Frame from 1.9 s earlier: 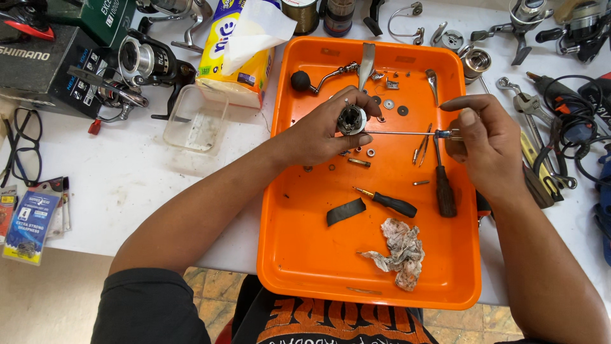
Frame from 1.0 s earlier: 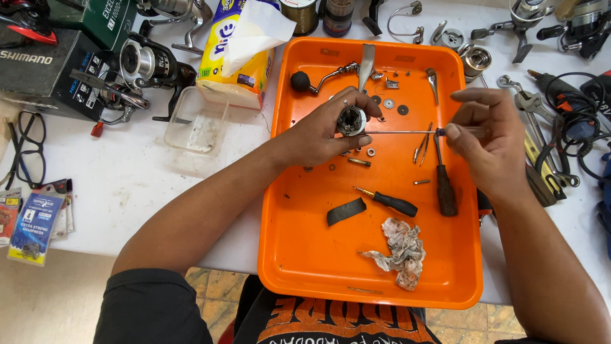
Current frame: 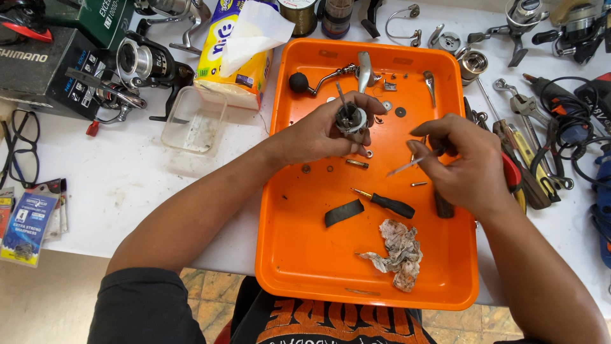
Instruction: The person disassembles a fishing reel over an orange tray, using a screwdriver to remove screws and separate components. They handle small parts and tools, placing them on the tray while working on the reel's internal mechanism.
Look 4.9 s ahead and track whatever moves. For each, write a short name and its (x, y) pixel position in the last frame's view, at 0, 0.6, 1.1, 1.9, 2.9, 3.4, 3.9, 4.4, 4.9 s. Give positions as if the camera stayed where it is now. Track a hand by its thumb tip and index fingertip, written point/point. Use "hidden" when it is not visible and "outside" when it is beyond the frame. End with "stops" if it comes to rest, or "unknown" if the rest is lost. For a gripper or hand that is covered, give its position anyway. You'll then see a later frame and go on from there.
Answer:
silver fishing reel body: (351, 118) (353, 122) (347, 112) (333, 99) (341, 115) (342, 111) (341, 107) stops
long screwdriver with translucent handle: (420, 160) (376, 171) (375, 181) (318, 215) (423, 135) (419, 148) stops
left hand: (357, 144)/(382, 114) (356, 149)/(386, 104) (349, 133)/(377, 91) (340, 111)/(361, 80) (340, 120)/(374, 89) (340, 110)/(369, 81) (354, 114)/(372, 84) stops
right hand: (412, 143)/(418, 136) (369, 134)/(366, 132) (368, 143)/(365, 146) (306, 196)/(302, 188) (437, 142)/(441, 131) (433, 147)/(435, 145) (427, 149)/(428, 146) (428, 147)/(446, 120) (436, 143)/(439, 122)

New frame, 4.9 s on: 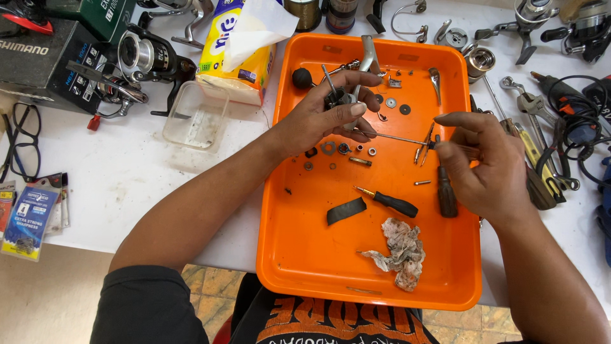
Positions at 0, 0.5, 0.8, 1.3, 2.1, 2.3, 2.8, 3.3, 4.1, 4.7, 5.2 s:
left hand: (361, 108)/(377, 84) (366, 107)/(379, 100) stops
right hand: (443, 142)/(446, 120) (448, 134)/(453, 117) (454, 133)/(447, 119) (444, 141)/(454, 112) (442, 142)/(450, 116) (456, 131)/(443, 121) (450, 131)/(454, 113) (446, 137)/(455, 114) (438, 141)/(446, 114) (428, 149)/(439, 112) (444, 140)/(434, 117)

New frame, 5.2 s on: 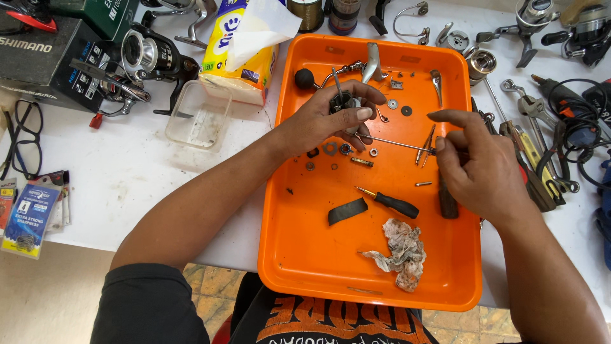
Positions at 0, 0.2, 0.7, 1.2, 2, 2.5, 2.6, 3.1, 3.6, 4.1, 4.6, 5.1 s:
silver fishing reel body: (347, 107) (347, 106) (346, 105) (346, 105) (348, 106) (382, 140) (381, 140) (376, 136) (376, 139) (378, 153) (380, 151) (379, 148)
long screwdriver with translucent handle: (423, 149) (424, 143) (424, 144) (425, 146) (471, 152) (446, 165) (441, 168) (420, 179) (418, 178) hidden hidden hidden
left hand: (369, 113)/(382, 103) (370, 111)/(381, 102) (368, 110)/(380, 102) (367, 109)/(380, 101) (371, 108)/(384, 102) (406, 146)/(424, 120) (404, 145)/(420, 121) (401, 140)/(416, 114) (398, 143)/(412, 124) (401, 136)/(407, 151) (402, 138)/(420, 138) (405, 152)/(412, 136)
right hand: (446, 141)/(436, 119) (436, 151)/(450, 110) (442, 144)/(448, 116) (458, 141)/(444, 123) (512, 118)/(494, 134) (397, 171)/(415, 172) (399, 172)/(403, 165) (397, 169)/(400, 159) (400, 167)/(403, 165) (392, 184)/(396, 182) (398, 175)/(402, 170) (402, 173)/(413, 178)

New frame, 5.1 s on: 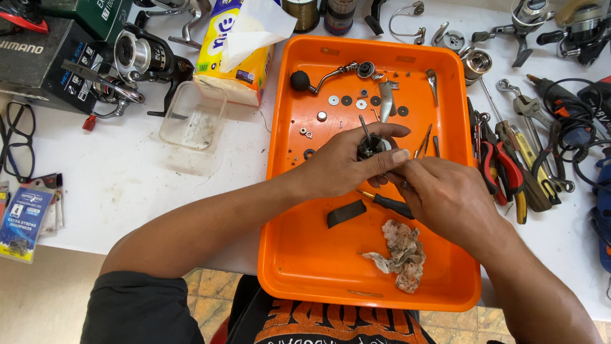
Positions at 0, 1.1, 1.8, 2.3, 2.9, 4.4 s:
silver fishing reel body: (375, 150) (374, 153) (372, 153) (372, 152) (371, 151) (363, 142)
left hand: (401, 154)/(408, 137) (397, 146)/(406, 145) (399, 149)/(407, 145) (398, 146)/(407, 147) (396, 146)/(404, 138) (363, 134)/(396, 94)
right hand: (398, 175)/(409, 180) (395, 180)/(393, 177) (390, 180)/(403, 182) (390, 186)/(397, 176) (400, 173)/(399, 176) (357, 158)/(377, 127)

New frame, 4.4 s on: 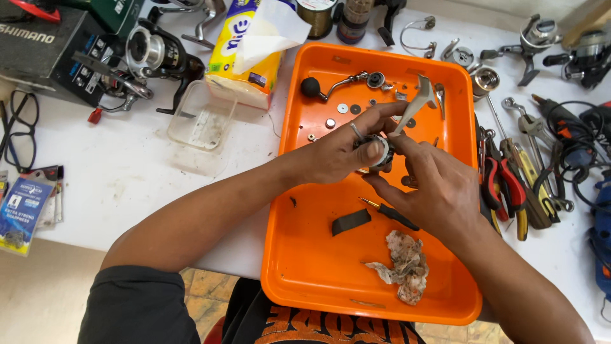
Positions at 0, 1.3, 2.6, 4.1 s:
silver fishing reel body: (376, 152) (388, 162) (376, 138) (369, 138)
silver reel side cover: hidden (403, 167) (423, 148) (431, 141)
left hand: (380, 145)/(411, 107) (399, 186)/(417, 125) (382, 148)/(404, 109) (358, 101)/(396, 113)
right hand: (368, 167)/(391, 138) (380, 176)/(402, 148) (432, 159)/(430, 128) (453, 133)/(420, 121)

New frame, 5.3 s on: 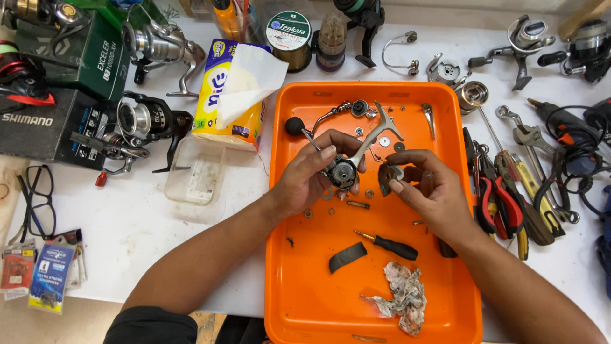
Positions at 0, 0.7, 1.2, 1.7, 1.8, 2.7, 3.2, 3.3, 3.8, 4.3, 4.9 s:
silver fishing reel body: (343, 172) (340, 168) (354, 185) (357, 199) (357, 196) (348, 189) (345, 185) (345, 184) (346, 177) (346, 176) (349, 180)
silver reel side cover: (390, 178) (389, 207) (390, 216) stops
long screwdriver with translucent handle: hidden hidden hidden hidden hidden (366, 297) (350, 304) stops
black screwdriver with gold shaft: (389, 246) (389, 246) (389, 246) (389, 246) (389, 246) (389, 246) (389, 246) (389, 246) (382, 256) (407, 200) (398, 204)
left hand: (329, 149)/(358, 144) (329, 141)/(355, 147) (343, 160)/(367, 158) (351, 164)/(365, 176) (349, 163)/(365, 176) (336, 156)/(369, 168) (331, 164)/(359, 148) (329, 162)/(361, 149) (331, 166)/(364, 134) (336, 189)/(363, 134) (346, 198)/(366, 143)
right hand: (393, 182)/(393, 158) (383, 213)/(393, 194) (387, 190)/(386, 184) (371, 209)/(377, 207) (372, 208)/(378, 208) (366, 272)/(370, 274) (360, 298)/(362, 279) (369, 271)/(372, 248) (394, 267)/(399, 252) (427, 206)/(429, 188) (413, 207)/(409, 190)

